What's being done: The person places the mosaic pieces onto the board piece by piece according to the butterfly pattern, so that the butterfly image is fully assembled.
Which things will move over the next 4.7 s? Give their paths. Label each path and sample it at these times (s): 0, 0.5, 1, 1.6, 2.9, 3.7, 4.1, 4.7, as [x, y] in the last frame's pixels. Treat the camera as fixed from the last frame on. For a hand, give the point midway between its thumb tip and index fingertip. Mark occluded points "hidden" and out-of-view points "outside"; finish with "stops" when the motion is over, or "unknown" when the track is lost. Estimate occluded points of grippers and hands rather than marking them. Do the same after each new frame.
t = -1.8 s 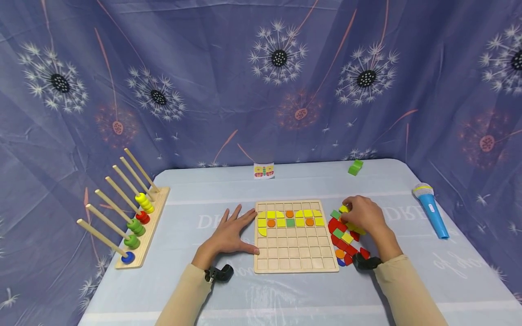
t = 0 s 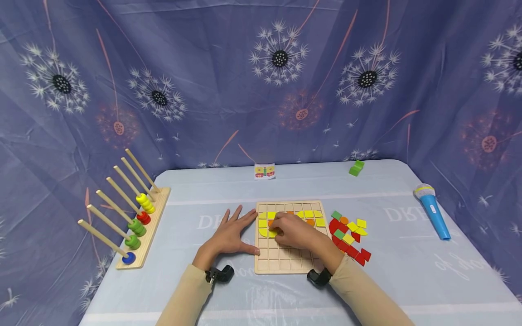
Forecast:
yellow square tile: [352, 226] [352, 226] [352, 226] hidden [354, 225] [337, 223] [315, 223] [289, 229]
right hand: [273, 236] [275, 236] [296, 226] [346, 219] [354, 230] [340, 226] [317, 227] [291, 234]

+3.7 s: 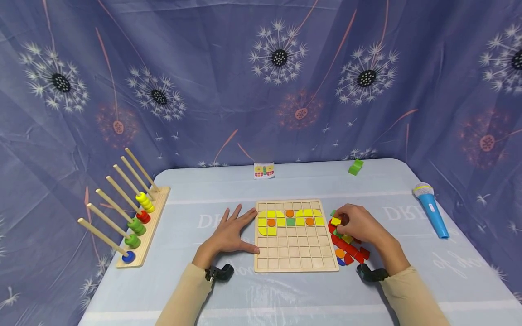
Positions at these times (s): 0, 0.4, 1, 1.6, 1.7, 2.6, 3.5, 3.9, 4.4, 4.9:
yellow square tile: [336, 222] [315, 222] [288, 228] [282, 232] stops
right hand: [339, 225] [316, 225] [290, 233] [284, 235] [284, 235] [353, 222] [346, 218] [335, 218] [334, 216] [328, 217]

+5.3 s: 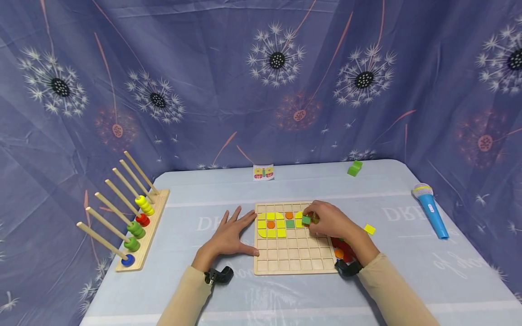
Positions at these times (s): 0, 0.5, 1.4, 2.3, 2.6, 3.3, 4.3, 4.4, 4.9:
green square tile: [307, 220] [294, 229] [291, 233] stops
yellow square tile: [369, 229] [369, 229] [369, 229] [369, 229] [369, 229] [366, 231] [362, 224] [356, 223] [328, 222]
right hand: [308, 224] [296, 233] [298, 231] [360, 228] [364, 234] [359, 237] [361, 229] [356, 227] [326, 226]

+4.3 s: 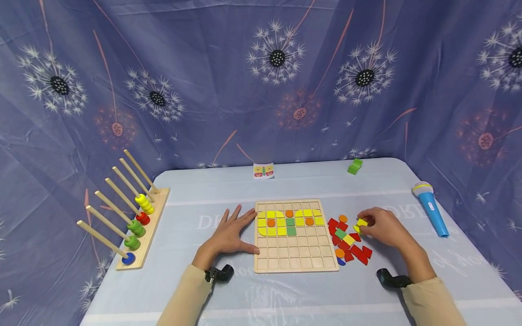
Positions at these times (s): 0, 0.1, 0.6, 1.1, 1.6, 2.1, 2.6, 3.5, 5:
yellow square tile: [362, 223] [356, 222] [328, 221] [308, 226] [303, 229] stops
yellow square tile: [349, 240] [349, 240] [349, 240] [349, 240] [349, 240] [349, 240] [349, 240] [351, 240] [327, 230]
right hand: [361, 227] [356, 226] [326, 224] [307, 229] [302, 230] [307, 227] [338, 230] [352, 243] [327, 234]

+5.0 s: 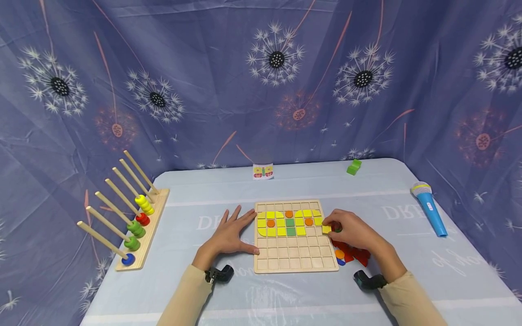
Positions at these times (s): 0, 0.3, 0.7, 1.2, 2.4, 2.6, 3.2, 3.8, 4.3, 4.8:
yellow square tile: [326, 230] [314, 230] stops
yellow quarter-circle tile: [359, 229] [359, 229] [359, 229] hidden hidden hidden [360, 228] [333, 225] [322, 231] [320, 230]
right hand: [326, 234] [315, 233] [311, 233] [343, 227] [367, 237] [366, 236] [359, 234] [332, 230] [324, 234] [321, 233]

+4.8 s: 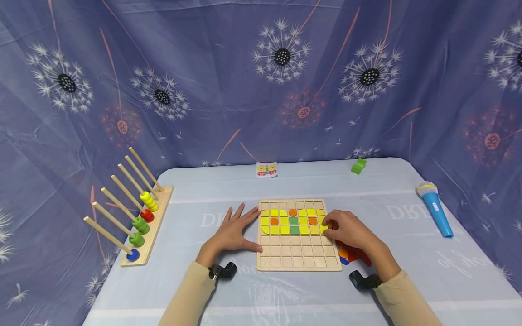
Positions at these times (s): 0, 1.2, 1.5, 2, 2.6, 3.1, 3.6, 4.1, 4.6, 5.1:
red quarter-circle tile: [336, 228] [336, 228] [336, 228] [336, 228] [336, 228] [337, 228] [338, 227] [340, 226] [312, 226] [284, 230]
right hand: [325, 233] [340, 230] [337, 224] [339, 225] [336, 230] [337, 233] [338, 233] [342, 232] [314, 231] [288, 233]

